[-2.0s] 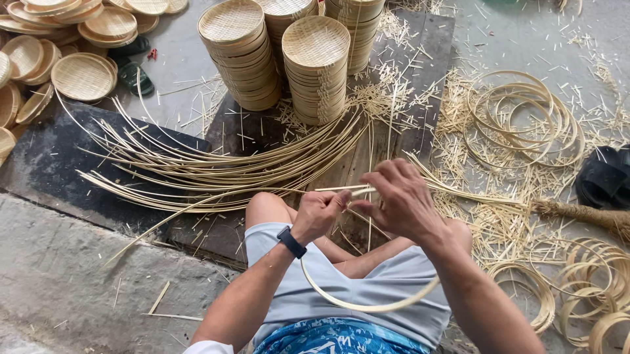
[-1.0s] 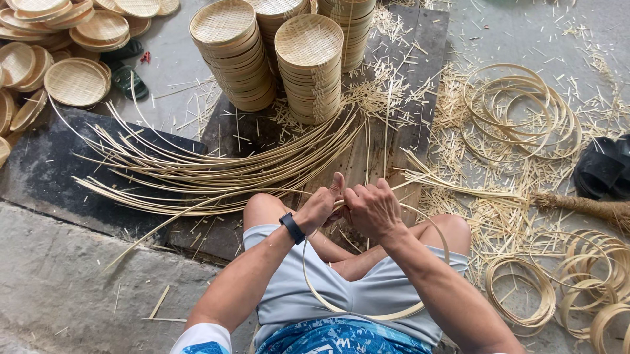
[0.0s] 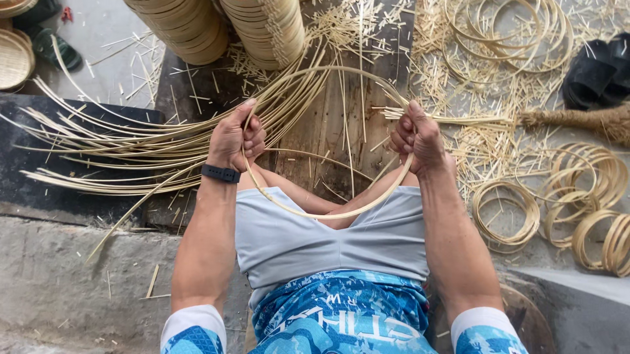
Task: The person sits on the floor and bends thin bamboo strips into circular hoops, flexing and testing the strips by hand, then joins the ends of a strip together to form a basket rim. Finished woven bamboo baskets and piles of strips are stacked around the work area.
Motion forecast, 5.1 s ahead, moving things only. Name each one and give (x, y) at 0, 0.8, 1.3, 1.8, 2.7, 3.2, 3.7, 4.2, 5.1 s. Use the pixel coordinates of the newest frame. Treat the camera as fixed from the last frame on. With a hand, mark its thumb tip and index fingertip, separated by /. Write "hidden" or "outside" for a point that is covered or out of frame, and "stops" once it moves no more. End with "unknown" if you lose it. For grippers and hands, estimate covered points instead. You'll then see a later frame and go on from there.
bamboo hoop: (328, 143) (324, 177) (336, 164) hidden hidden hidden hidden hidden hidden
flat bamboo rim strip: (202, 163) (202, 163) (202, 163) (215, 166) (293, 128) (390, 197) (331, 206) (320, 186) (316, 206)
short thin bamboo binding strip: hidden (410, 212) (421, 215) (422, 205) (412, 209) (391, 203) (368, 197) (343, 190) (357, 199)
left hand: (250, 92)/(255, 119) (277, 130)/(288, 140) (270, 138)/(277, 135) (196, 180)/(178, 165) (196, 146)/(197, 141) (163, 219)/(160, 220) (164, 127)/(178, 116) (318, 149)/(318, 160) (328, 197)/(330, 205)
right hand: (412, 91)/(404, 118) (389, 160)/(393, 152) (398, 158)/(401, 162) (438, 141)/(432, 148) (468, 159)/(460, 148) (594, 186)/(607, 172) (432, 122)/(440, 100) (365, 172)/(329, 168) (351, 198)/(342, 182)

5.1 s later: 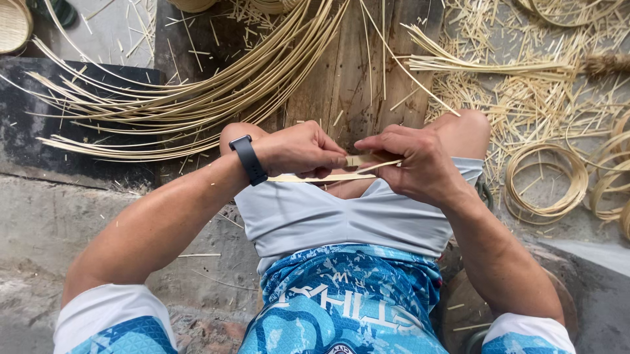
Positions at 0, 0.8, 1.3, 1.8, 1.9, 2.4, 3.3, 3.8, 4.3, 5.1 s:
flat bamboo rim strip: (330, 172) (332, 85) (338, 92) (346, 106) (347, 104) (347, 93) (378, 104) (397, 137) (336, 105) (326, 105)
short thin bamboo binding strip: (377, 166) (343, 129) (337, 146) (324, 126) (308, 101) (340, 142) (319, 126) (308, 117) (345, 151) (326, 130)
left hand: (343, 162)/(346, 171) (307, 132)/(319, 134) (309, 136)/(320, 139) (330, 143)/(335, 152) (332, 142)/(338, 150) (324, 130)/(330, 141) (339, 154)/(346, 148) (343, 172)/(350, 180) (343, 143)/(349, 142) (336, 146)/(344, 136)
right hand: (370, 165)/(360, 145) (360, 145)/(363, 144) (345, 151)/(350, 150) (335, 123)/(339, 113) (355, 121)/(357, 110) (359, 159)/(357, 162) (328, 142)/(318, 134) (328, 121)/(330, 134) (351, 147)/(347, 140) (348, 151)/(344, 134)

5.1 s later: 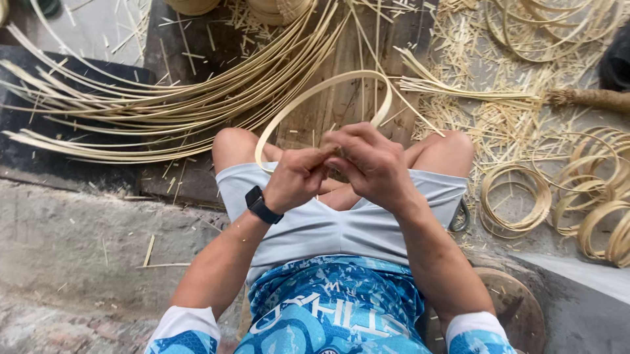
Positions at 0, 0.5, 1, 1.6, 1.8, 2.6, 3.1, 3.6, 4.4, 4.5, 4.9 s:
flat bamboo rim strip: (323, 123) (323, 109) (330, 187) (325, 197) (264, 157) (255, 167) (247, 121) (251, 124) (381, 159) (371, 170) (370, 180)
short thin bamboo binding strip: (317, 145) (306, 132) (322, 125) (323, 138) (324, 143) hidden hidden hidden hidden hidden hidden
left hand: (326, 161)/(334, 151) (287, 141)/(280, 126) (290, 158)/(286, 154) (303, 134)/(302, 133) (311, 120)/(316, 125) (324, 113)/(316, 135) (322, 128)/(336, 147) (328, 143)/(332, 168) (314, 121)/(319, 131) (312, 122)/(319, 129) (308, 93)/(315, 148)
right hand: (339, 166)/(337, 151) (294, 135)/(278, 133) (287, 143)/(283, 142) (313, 131)/(313, 123) (333, 136)/(325, 133) (326, 141)/(331, 140) (333, 143)/(329, 137) (340, 141)/(340, 138) (335, 133)/(343, 128) (326, 148)/(339, 120) (312, 141)/(345, 127)

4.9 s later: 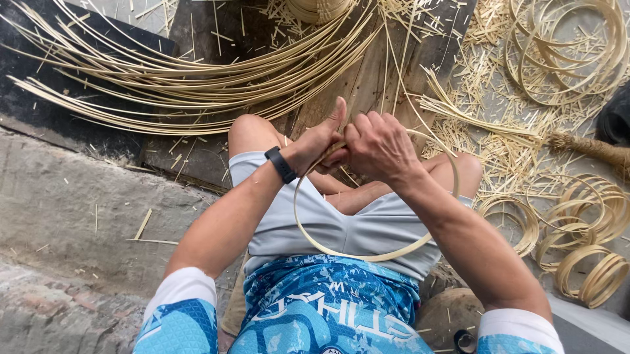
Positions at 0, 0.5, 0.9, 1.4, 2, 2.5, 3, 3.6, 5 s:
flat bamboo rim strip: (376, 194) (379, 197) (386, 196) (376, 164) (353, 147) (579, 86) (579, 86) (579, 86) hidden
flat bamboo rim strip: hidden hidden hidden hidden hidden hidden (210, 121) (227, 117) (375, 199)
left hand: (336, 101)/(332, 155) (324, 104)/(332, 155) (334, 123)/(334, 150) (310, 110)/(314, 137) (295, 83)/(294, 103) (269, 97)/(263, 89) (240, 126)/(236, 113) (268, 116)/(272, 110) (182, 68)/(183, 60)
right hand: (331, 148)/(364, 140) (332, 152)/(362, 140) (364, 124)/(396, 136) (440, 100)/(431, 119) (443, 124)/(418, 134) (514, 153)/(497, 152) (462, 166)/(462, 168) (468, 175)/(467, 170) (563, 161)/(596, 150)

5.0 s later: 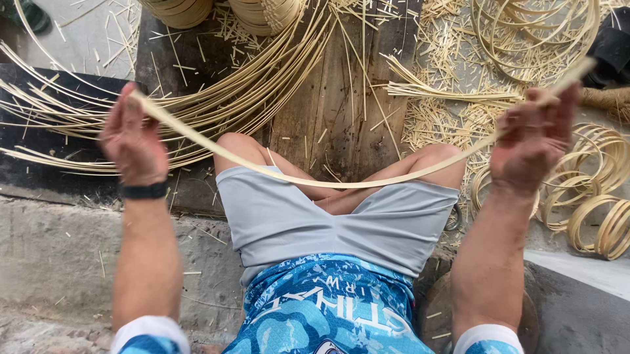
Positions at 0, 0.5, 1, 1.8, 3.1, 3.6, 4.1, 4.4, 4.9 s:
flat bamboo rim strip: (349, 185) (323, 172) (321, 172) (322, 187) (306, 130) (305, 117) (297, 115) (302, 110) (314, 100)
long thin bamboo binding strip: (372, 90) (372, 90) (372, 90) (372, 90) (372, 90) (354, 58) (349, 28) hidden (221, 126)
left hand: (136, 95)/(136, 88) (321, 125)/(316, 140) (336, 144)/(330, 159) (325, 180)/(324, 193) (273, 165)/(284, 170) (274, 153)/(286, 159) (274, 138)/(286, 144) (281, 127)/(292, 136) (294, 135)/(299, 151)
right hand: (535, 107)/(566, 88) (374, 152)/(344, 149) (360, 163)/(328, 162) (335, 185)/(330, 173) (382, 136)/(392, 137) (377, 134)/(398, 122) (372, 108)/(377, 95) (367, 120)/(364, 109) (310, 134)/(311, 131)

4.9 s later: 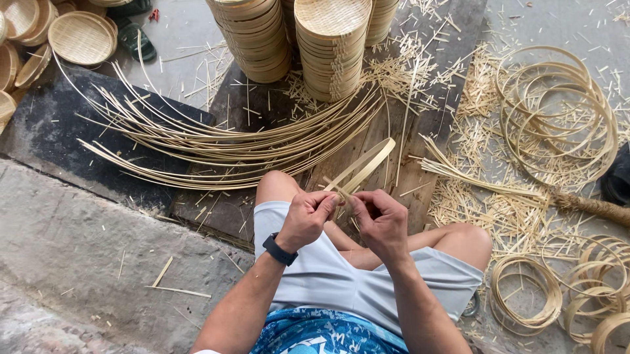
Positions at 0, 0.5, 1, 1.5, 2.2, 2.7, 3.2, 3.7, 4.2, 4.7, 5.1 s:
flat bamboo rim strip: (361, 171) (360, 178) (362, 188) (365, 190) (367, 192) (364, 193) (363, 174) (402, 222) (358, 183) (415, 230) (369, 184)
long thin bamboo binding strip: (345, 194) (352, 209) (361, 227) (379, 214) (364, 218) (357, 162) (359, 202) (382, 179) (335, 200) (390, 185) (366, 203)
left hand: (336, 197)/(337, 211) (335, 206)/(340, 215) (338, 213)/(343, 221) (343, 215)/(341, 229) (337, 213)/(339, 223) (343, 219)/(348, 221) (332, 199)/(335, 211) (357, 240)/(356, 249) (349, 212)/(357, 208) (366, 246)/(367, 251) (358, 215)/(363, 215)
right hand: (352, 199)/(353, 197) (356, 216)/(356, 218) (354, 212)/(352, 211) (368, 203)/(373, 196) (375, 191)/(365, 205) (349, 210)/(348, 215) (351, 217)/(354, 220) (353, 181)/(348, 191) (349, 233)/(350, 225) (353, 192)/(348, 200) (365, 223)/(364, 218)

